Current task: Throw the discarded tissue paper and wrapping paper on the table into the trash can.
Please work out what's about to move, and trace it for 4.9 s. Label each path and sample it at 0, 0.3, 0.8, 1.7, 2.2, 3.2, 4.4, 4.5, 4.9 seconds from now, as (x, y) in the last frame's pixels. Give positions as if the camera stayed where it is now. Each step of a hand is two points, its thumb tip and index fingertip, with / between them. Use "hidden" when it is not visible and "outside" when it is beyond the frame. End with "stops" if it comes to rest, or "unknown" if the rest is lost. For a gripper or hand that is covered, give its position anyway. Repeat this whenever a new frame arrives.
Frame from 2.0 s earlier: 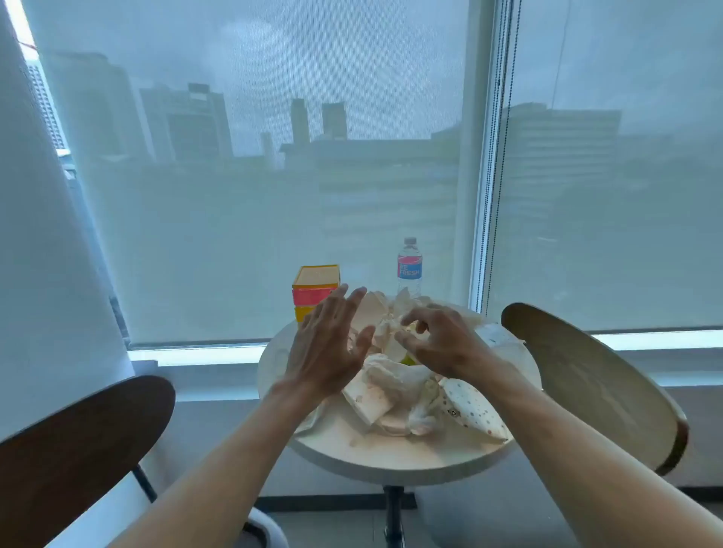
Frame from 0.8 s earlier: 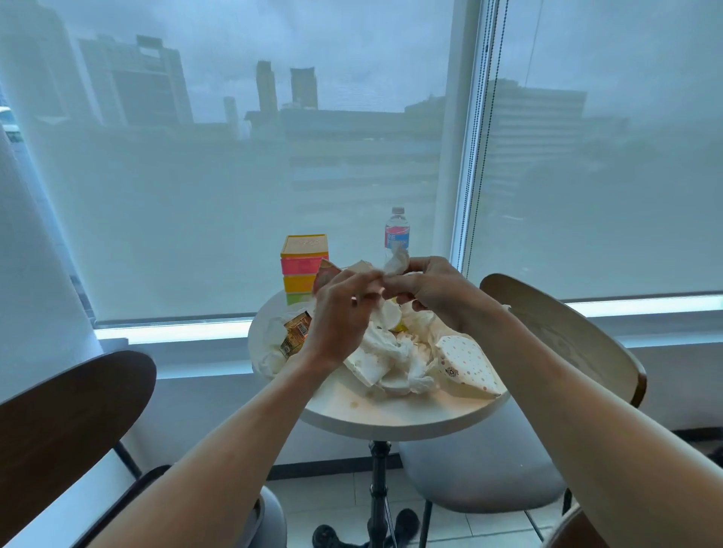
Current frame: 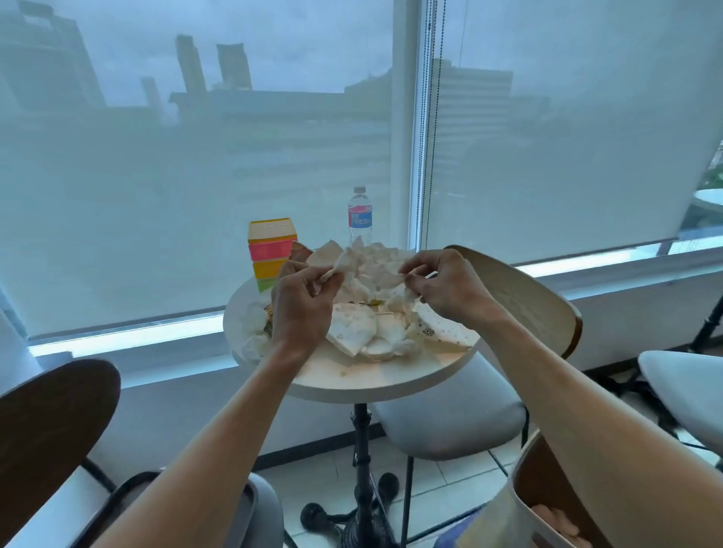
small crumpled white tissue: (342, 264) (430, 281) (576, 410) hidden hidden hidden hidden hidden hidden
crumpled white tissue: (401, 294) (505, 329) (596, 471) hidden hidden hidden hidden hidden hidden
flattened white paper cup: (350, 328) (350, 328) (350, 328) (350, 328) (369, 327) (426, 297) hidden hidden hidden
flattened dotted paper cup: (444, 327) (444, 327) (444, 327) (444, 327) (423, 325) (515, 321) hidden hidden hidden
left hand: (341, 272)/(338, 264) (432, 291)/(438, 284) (576, 410)/(555, 399) (536, 362)/(524, 353) (379, 351)/(376, 302) (416, 297)/(421, 281) (589, 434)/(569, 422) (585, 419)/(571, 409) (539, 337)/(527, 326)
right hand: (407, 278)/(400, 278) (531, 326)/(518, 326) (620, 485)/(603, 471) (532, 355)/(521, 348) (421, 339)/(414, 297) (521, 316)/(529, 286) (607, 422)/(594, 409) (591, 408)/(580, 396) (516, 338)/(506, 329)

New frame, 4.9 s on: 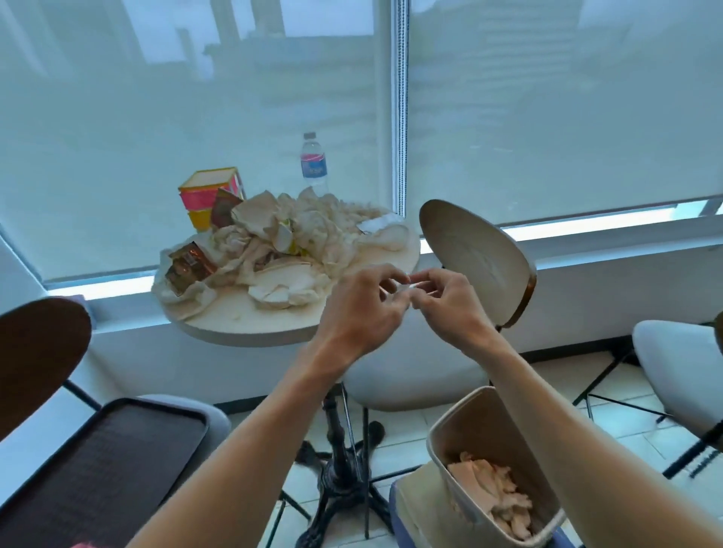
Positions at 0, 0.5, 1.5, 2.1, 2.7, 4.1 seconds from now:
small white tissue wad: hidden (257, 245) (217, 233) (290, 239) (455, 335) hidden
flattened stained paper cup: (287, 284) (287, 284) (276, 285) (341, 271) (510, 401) hidden
left hand: (414, 287)/(410, 275) (258, 245)/(260, 242) (222, 235)/(222, 225) (292, 242)/(292, 236) (459, 335)/(454, 328) (330, 256)/(329, 250)
right hand: (408, 288)/(404, 280) (297, 291)/(300, 286) (282, 274)/(300, 245) (358, 255)/(358, 253) (524, 387)/(526, 387) (358, 255)/(342, 234)

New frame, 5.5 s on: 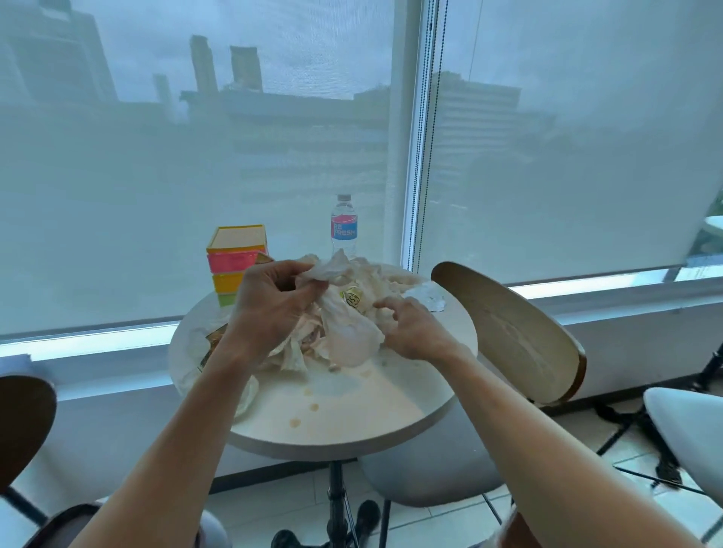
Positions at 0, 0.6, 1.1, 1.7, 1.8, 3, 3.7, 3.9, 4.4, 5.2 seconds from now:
large white tissue: (345, 320) (354, 327) (452, 353) (603, 486) (611, 514) hidden hidden hidden hidden hidden
balled white tissue: (387, 316) (409, 288) (468, 295) (583, 487) (594, 520) hidden hidden hidden hidden hidden
shiny gold-brown wrapper: (215, 342) (215, 342) (215, 342) (215, 342) (215, 342) (215, 342) (227, 357) (234, 361) (285, 304) (419, 317)
thin white tissue sheet: (245, 395) (245, 395) (245, 395) (245, 395) (245, 395) (245, 395) (245, 395) (245, 395) (232, 368) (379, 360)
left hand: (328, 280)/(328, 274) (331, 298)/(339, 290) (425, 316)/(428, 307) (565, 437)/(563, 427) (565, 465)/(567, 456) (383, 362)/(383, 353) (190, 364)/(174, 333) (221, 379)/(187, 324) (245, 365)/(215, 312) (388, 315)/(379, 283)
right hand: (377, 326)/(373, 307) (412, 275)/(405, 267) (509, 275)/(491, 271) (594, 478)/(583, 477) (610, 504)/(593, 505) (393, 333)/(385, 332) (229, 362)/(214, 326) (242, 347)/(234, 341) (295, 300)/(298, 294) (438, 317)/(441, 317)

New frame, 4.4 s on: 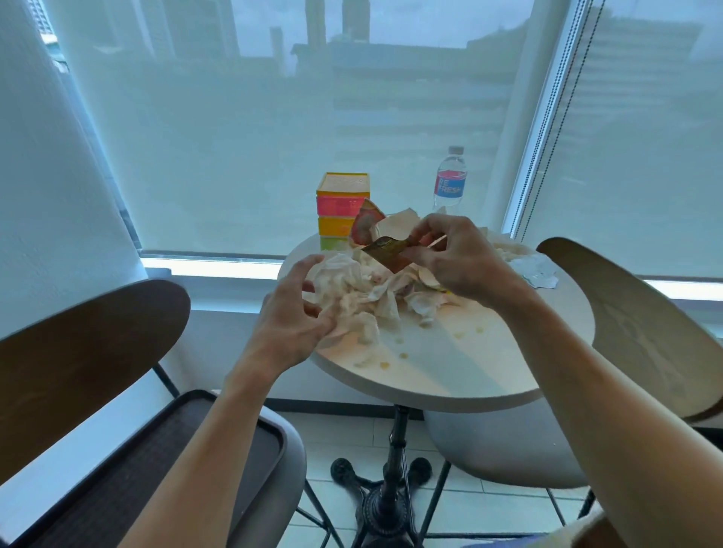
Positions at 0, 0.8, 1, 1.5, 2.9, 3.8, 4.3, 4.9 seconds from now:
shiny gold-brown wrapper: (389, 252) (534, 289) (576, 299) (692, 405) hidden hidden hidden hidden
thin white tissue sheet: (337, 303) (486, 321) (531, 327) outside hidden hidden hidden hidden
small stained tissue: hidden hidden hidden hidden hidden (395, 257) (317, 255) (381, 264)
long white tissue: hidden hidden hidden (380, 346) (380, 346) (380, 346) (353, 331) (464, 239)
left hand: (346, 303)/(324, 249) (503, 278)/(499, 241) (549, 265)/(548, 229) outside (611, 324)/(614, 319) (407, 260)/(410, 246) (323, 249)/(322, 236) (388, 255)/(388, 241)
right hand: (400, 249)/(404, 243) (560, 291)/(564, 291) (606, 304)/(611, 303) (722, 417)/outside (571, 345)/(559, 340) (426, 240)/(425, 239) (339, 346)/(334, 305) (477, 204)/(481, 209)

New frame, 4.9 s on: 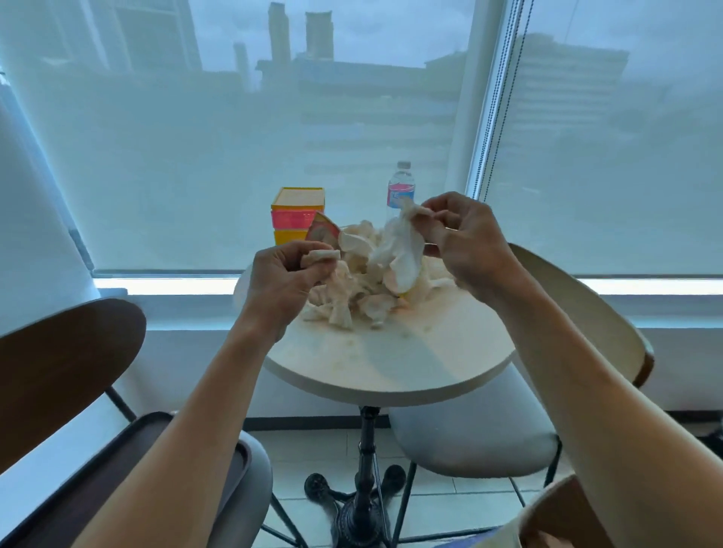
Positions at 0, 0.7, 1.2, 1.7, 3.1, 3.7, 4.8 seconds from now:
small stained tissue: (329, 271) (459, 316) (600, 386) (624, 515) hidden hidden hidden
long white tissue: (401, 245) (610, 246) (719, 377) outside hidden hidden hidden
crushed yellow printed paper cup: (410, 281) (410, 281) (410, 281) (410, 281) (422, 290) (448, 287) outside
left hand: (335, 262)/(334, 249) (467, 304)/(448, 250) (622, 375)/(616, 338) (645, 507)/(634, 481) (390, 286)/(393, 268) (436, 318)/(433, 261) outside
right hand: (411, 214)/(414, 218) (638, 217)/(653, 210) outside (652, 527)/(644, 525) (422, 294)/(428, 284) (454, 284)/(457, 291) outside

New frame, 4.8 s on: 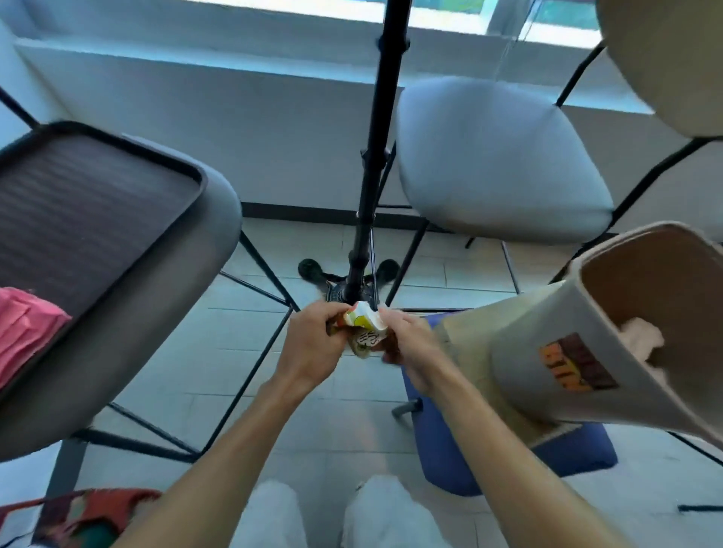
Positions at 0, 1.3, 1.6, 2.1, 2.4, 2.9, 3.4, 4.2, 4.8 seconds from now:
crushed yellow printed paper cup: (363, 328) (347, 327) (351, 330) (357, 342) (394, 343) (642, 271) outside hidden hidden
small crumpled tissue scrap: hidden hidden hidden (373, 361) (415, 378) outside hidden hidden hidden
left hand: (351, 326)/(357, 306) (341, 328)/(347, 323) (346, 329)/(351, 324) (351, 342)/(354, 330) (389, 345)/(390, 327) (633, 272)/(624, 244) outside outside unknown
right hand: (378, 307)/(368, 323) (400, 323)/(401, 319) (391, 333)/(388, 330) (374, 356)/(372, 357) (422, 370)/(412, 377) outside outside outside unknown

